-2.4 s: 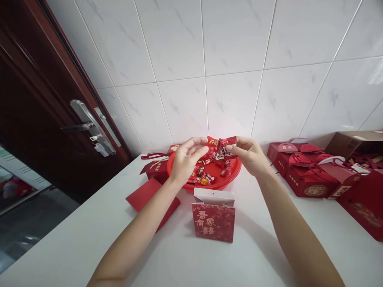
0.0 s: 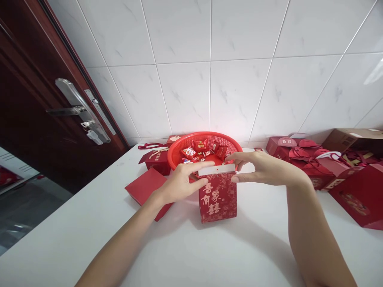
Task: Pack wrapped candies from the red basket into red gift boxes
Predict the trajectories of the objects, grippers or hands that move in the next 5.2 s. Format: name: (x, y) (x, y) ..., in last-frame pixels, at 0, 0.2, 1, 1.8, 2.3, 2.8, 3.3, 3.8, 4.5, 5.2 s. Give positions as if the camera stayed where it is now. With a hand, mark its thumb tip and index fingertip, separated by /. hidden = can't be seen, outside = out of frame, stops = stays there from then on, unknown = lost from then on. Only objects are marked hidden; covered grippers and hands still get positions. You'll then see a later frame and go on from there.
red gift box with gold characters and floral pattern: (217, 195) (217, 190) (224, 189) (284, 173) (304, 180) (323, 187) (341, 194) stops
plain red gift box with oval window: (148, 191) (148, 191) (148, 191) (148, 191) (148, 191) (148, 191) (153, 193) (169, 214) (190, 213) (206, 210)
left hand: (208, 180)/(215, 165) (205, 171)/(208, 158) (205, 171)/(206, 162) (210, 173)/(210, 170) (209, 177)/(209, 175) (198, 172)/(198, 172) (181, 197)/(181, 197) (205, 223)/(204, 202) (199, 192)/(206, 182) (205, 183)/(186, 187)
right hand: (230, 179)/(225, 166) (226, 172)/(227, 170) (229, 164)/(233, 168) (304, 151)/(305, 155) unknown

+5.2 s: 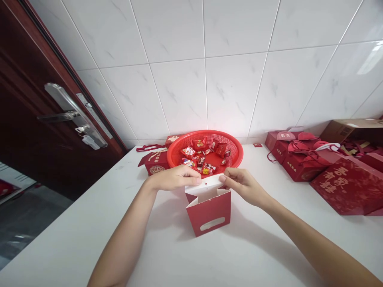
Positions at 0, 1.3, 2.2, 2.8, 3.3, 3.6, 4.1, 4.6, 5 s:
left hand: (206, 181)/(188, 186) (200, 180)/(200, 170) (212, 150)/(207, 152) (213, 141)/(215, 140) (208, 144)/(215, 142) (212, 148)/(215, 136) (195, 150)/(198, 150) (185, 171)/(189, 164) (201, 142)/(200, 143)
right hand: (219, 174)/(233, 185) (214, 144)/(222, 149) (219, 146)/(219, 142) (215, 145)/(220, 146) (218, 148)/(217, 149) (216, 146)/(217, 147) (219, 141)/(225, 142) stops

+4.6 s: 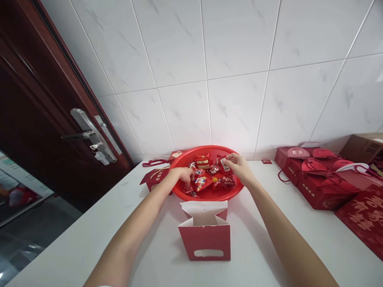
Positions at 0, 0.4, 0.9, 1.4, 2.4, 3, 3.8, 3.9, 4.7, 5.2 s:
bunch of red and pink wrapped candies with white label: (226, 165) (224, 163) (224, 160) (231, 157) (229, 160) (229, 159) (236, 156) (236, 155) (228, 149) (211, 168)
left hand: (187, 190)/(192, 183) (204, 159)/(204, 161) (224, 158)/(222, 153) (225, 191)/(232, 179) (200, 186)/(204, 184) (209, 174)/(214, 172) (224, 174)/(227, 175) (227, 178)/(231, 180) (210, 152)/(205, 136) (200, 167)/(190, 153)
right hand: (222, 160)/(227, 162) (220, 159)/(226, 162) (223, 156)/(227, 159) (229, 151)/(231, 156) (224, 154)/(228, 159) (226, 154)/(229, 157) (236, 147)/(239, 155) (236, 147)/(240, 155) (233, 144)/(233, 146) (222, 164)/(220, 162)

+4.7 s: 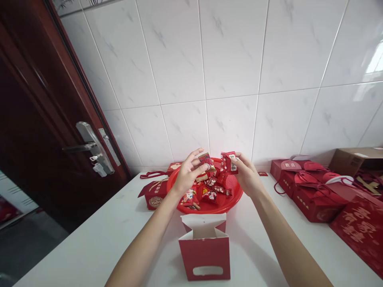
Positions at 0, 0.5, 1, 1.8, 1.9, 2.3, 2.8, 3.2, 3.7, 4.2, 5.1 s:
plain red gift box with oval window: (205, 250) (205, 250) (205, 250) (205, 250) (205, 250) (205, 250) (208, 244) (209, 241) (208, 242) (210, 242) (210, 239)
bunch of red and pink wrapped candies with white label: (226, 163) (211, 180) (210, 183) (220, 185) (221, 183) (224, 189) (211, 209) (209, 205) (208, 207) (204, 218) (211, 262)
left hand: (210, 165)/(205, 150) (201, 179)/(192, 166) (196, 182)/(193, 170) (200, 189)/(198, 174) (197, 192)/(197, 182) (198, 226)/(204, 232) (200, 228)/(205, 220) (201, 227)/(212, 211) (202, 226)/(207, 212) (198, 228)/(209, 219) (198, 230)/(212, 213)
right hand: (231, 158)/(230, 159) (222, 177)/(219, 175) (220, 178)/(220, 175) (227, 176)/(227, 175) (229, 174)/(230, 173) (232, 181)/(230, 179) (213, 209)/(209, 210) (208, 206)/(208, 208) (210, 206)/(207, 205) (205, 218)/(200, 220) (208, 223)/(201, 230)

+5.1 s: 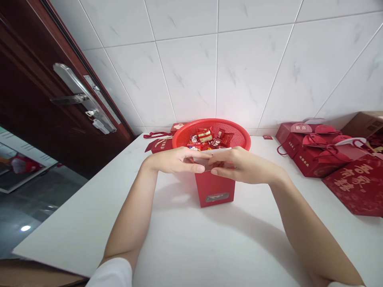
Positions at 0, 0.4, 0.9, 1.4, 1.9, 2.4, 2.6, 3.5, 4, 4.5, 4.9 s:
plain red gift box with oval window: (215, 183) (219, 174) (220, 164) (221, 162) (220, 165) (229, 167) (240, 160) (349, 181) stops
bunch of red and pink wrapped candies with white label: (217, 197) (220, 191) (223, 180) (223, 178) (222, 180) (233, 183) (243, 178) hidden hidden hidden hidden
left hand: (205, 174)/(218, 163) (207, 156)/(219, 143) (207, 144)/(211, 129) (206, 144)/(216, 134) (202, 143)/(212, 141) (208, 147)/(218, 146) (213, 147)/(217, 125) (220, 157)/(221, 156) (218, 158)/(221, 157) (163, 126)/(164, 125) (151, 142)/(146, 145)
right hand: (215, 170)/(208, 175) (226, 142)/(221, 142) (227, 138)/(234, 144) (249, 124)/(229, 143) (235, 133)/(228, 143) (235, 139)/(232, 144) (256, 133)/(250, 138) (367, 176)/(381, 178) (300, 195)/(309, 209) (250, 232)/(260, 252) (251, 227)/(261, 247)

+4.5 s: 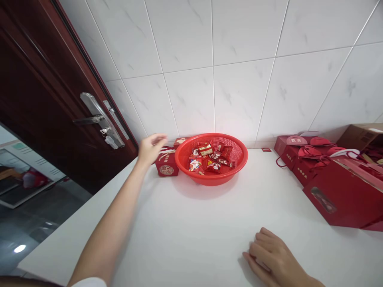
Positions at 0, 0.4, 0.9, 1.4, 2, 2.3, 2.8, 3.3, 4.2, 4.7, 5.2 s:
red gift box with gold emblem and rope handle: (167, 163) (167, 163) (165, 218) (228, 204) (230, 208) (232, 210) (232, 208) (224, 216) (217, 210) (216, 209) (212, 210)
left hand: (167, 142)/(168, 141) (156, 157)/(152, 160) (175, 179)/(170, 185) (240, 222)/(238, 228) (239, 234)/(221, 222) (225, 209)/(221, 213) (226, 211)/(227, 203) (223, 224)/(218, 184) (211, 205)/(205, 192) (207, 199)/(202, 195) (201, 166)/(199, 166)
right hand: (251, 247)/(262, 271) (251, 242)/(262, 265) (247, 208)/(257, 223) (247, 201)/(247, 209) (235, 214)/(243, 214) (238, 220)/(250, 203) (241, 218)/(242, 195) (242, 229)/(237, 193) (230, 212)/(226, 179) (231, 213)/(224, 190) (233, 178)/(229, 173)

